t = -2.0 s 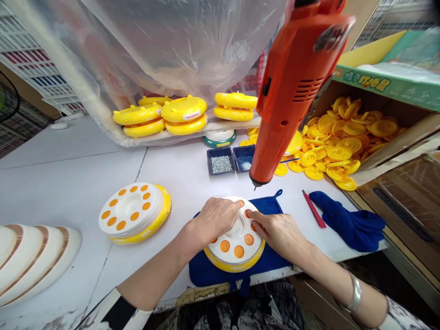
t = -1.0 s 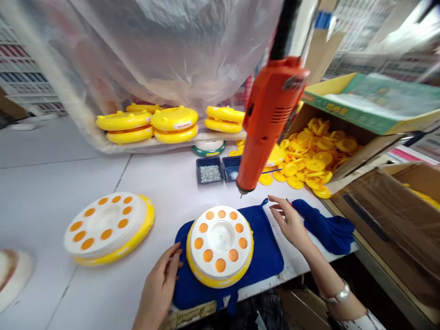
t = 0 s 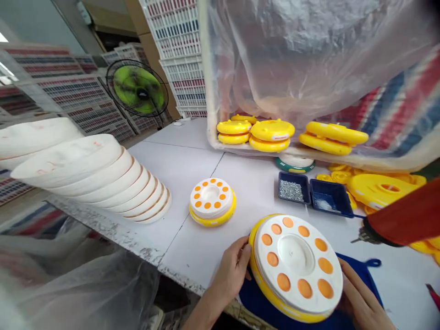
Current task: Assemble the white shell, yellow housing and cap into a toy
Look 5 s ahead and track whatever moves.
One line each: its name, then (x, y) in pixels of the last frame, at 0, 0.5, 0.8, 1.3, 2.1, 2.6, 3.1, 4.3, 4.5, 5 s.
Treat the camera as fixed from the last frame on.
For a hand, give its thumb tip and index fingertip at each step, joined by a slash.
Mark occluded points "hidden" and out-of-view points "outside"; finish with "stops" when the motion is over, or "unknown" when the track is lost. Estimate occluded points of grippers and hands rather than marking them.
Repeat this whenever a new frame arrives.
white and yellow round toy with orange dots: (294, 264) (235, 165) (219, 161) (217, 167) (220, 163) stops
white and yellow round toy with orange dots: (212, 201) (212, 201) (212, 201) (212, 201) (245, 234) (301, 268) stops
small round yellow cap: hidden hidden hidden hidden hidden hidden hidden outside outside (313, 263)
left hand: (254, 243)/(259, 242) (216, 161)/(216, 166) (206, 160)/(206, 162) (205, 168)/(205, 170) (219, 215)/(218, 226) (268, 239)/(266, 249) (250, 241)/(252, 238) outside outside (245, 261)/(246, 261)
right hand: (335, 269)/(324, 254) (257, 168)/(254, 168) (234, 162)/(233, 164) (231, 166)/(231, 168) (273, 223)/(265, 216) (334, 256)/(318, 245) outside/(436, 242) outside outside/(320, 321) (312, 282)/(305, 246)

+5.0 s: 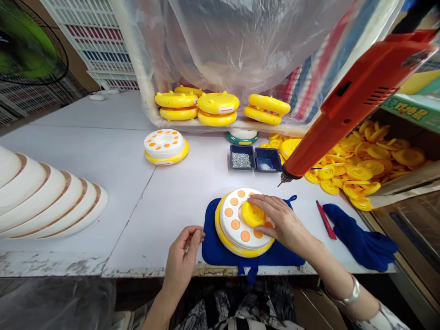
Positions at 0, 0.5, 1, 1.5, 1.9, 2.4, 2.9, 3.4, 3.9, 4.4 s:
orange electric screwdriver: (351, 101) (351, 101) (351, 101) (351, 101) (351, 101) (351, 101) (351, 101) (341, 113) (382, 108) (392, 106)
left hand: (200, 232)/(203, 233) (195, 238)/(198, 236) (196, 239)/(199, 237) (196, 240)/(199, 237) (196, 240)/(199, 237) (195, 240)/(199, 236) (194, 240)/(197, 237) (217, 176)/(222, 176) (245, 163)/(244, 158) (245, 155)/(243, 151)
right hand: (254, 227)/(248, 202) (249, 226)/(244, 205) (254, 224)/(243, 207) (249, 225)/(243, 209) (253, 223)/(246, 202) (252, 226)/(241, 208) (304, 193)/(296, 192) (332, 138)/(292, 142) (367, 147)/(334, 126) (363, 153)/(329, 132)

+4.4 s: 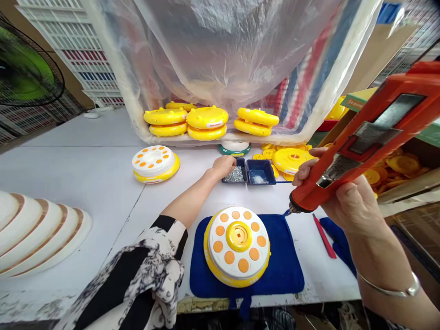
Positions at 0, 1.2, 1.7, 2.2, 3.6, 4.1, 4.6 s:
orange electric screwdriver: (368, 138) hidden hidden (395, 203) (301, 172) (299, 177) (289, 187)
tiny silver screw: hidden hidden (253, 255) (253, 254) (232, 225) hidden hidden
left hand: (237, 170)/(235, 165) (251, 261)/(248, 268) (260, 257)/(253, 263) (261, 261)/(253, 263) (226, 243)/(230, 233) (247, 247)/(242, 224) unknown
right hand: (345, 186)/(310, 157) (290, 262)/(283, 242) (293, 271)/(296, 246) (295, 275)/(294, 250) (247, 219)/(258, 205) (247, 221)/(249, 213) (241, 226)/(247, 208)

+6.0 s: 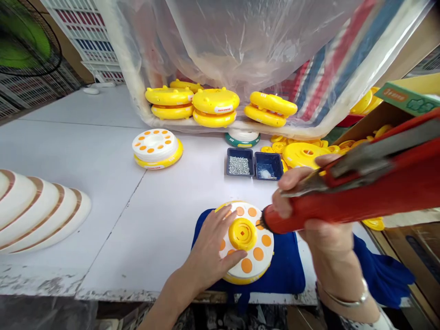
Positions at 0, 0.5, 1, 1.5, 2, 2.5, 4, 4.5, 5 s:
white and yellow round toy with orange dots: (242, 241) (242, 241) (242, 241) (242, 241) (242, 241) (242, 241) (227, 253) (227, 242) (210, 246)
small round yellow cap: (243, 234) (243, 234) (243, 234) (243, 234) (243, 234) (243, 234) (233, 256) (231, 246) (215, 248)
left hand: (240, 247)/(236, 214) (195, 241)/(196, 226) (194, 240)/(197, 224) (198, 235)/(203, 220) (199, 234)/(203, 219) (196, 232)/(199, 221) (193, 223)/(217, 227) unknown
right hand: (304, 227)/(318, 167) (361, 186)/(384, 144) (323, 206)/(318, 188) (280, 235)/(269, 217) (280, 235)/(269, 218) (279, 240)/(276, 218) (235, 312)/(231, 260) (230, 284)/(234, 248) (223, 295)/(224, 247)

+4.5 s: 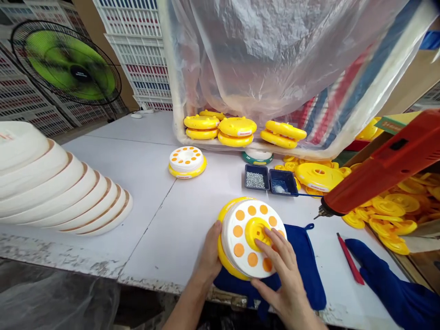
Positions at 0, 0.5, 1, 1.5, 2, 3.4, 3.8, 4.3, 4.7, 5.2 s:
white and yellow round toy with orange dots: (252, 238) (236, 242) (240, 260) (240, 233) (241, 238) (234, 218) (242, 214) (245, 227) (245, 231) (244, 243)
small round yellow cap: (258, 235) (244, 237) (248, 253) (260, 229) (258, 233) (254, 216) (264, 212) (262, 222) (258, 219) (251, 223)
right hand: (255, 277)/(259, 242) (248, 289)/(250, 241) (249, 310)/(243, 250) (253, 261)/(266, 221) (245, 276)/(253, 231) (242, 262)/(253, 223) (252, 257)/(263, 220) (260, 253)/(268, 222) (264, 261)/(262, 224) (267, 265)/(253, 228)

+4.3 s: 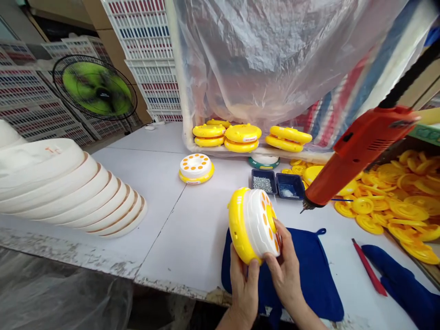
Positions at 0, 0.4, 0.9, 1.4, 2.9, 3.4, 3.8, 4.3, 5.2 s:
white and yellow round toy with orange dots: (254, 225) (255, 230) (255, 242) (246, 230) (240, 235) (248, 228) (266, 232) (267, 233) (273, 238)
small round yellow cap: (272, 221) (268, 218) (261, 223) (256, 215) (249, 219) (257, 216) (273, 223) (272, 225) (274, 229)
left hand: (251, 250)/(242, 230) (224, 234)/(241, 226) (228, 234)/(242, 230) (229, 235)/(239, 227) (209, 232)/(228, 219) (216, 228)/(234, 214) (239, 229)/(249, 219) (243, 231)/(247, 223) (256, 235)/(249, 233)
right hand: (270, 251)/(277, 221) (274, 258)/(272, 222) (277, 262)/(263, 226) (264, 245)/(258, 216) (261, 262)/(250, 222) (268, 266)/(259, 222) (286, 265)/(277, 227) (291, 231)/(287, 215) (289, 229)/(282, 215)

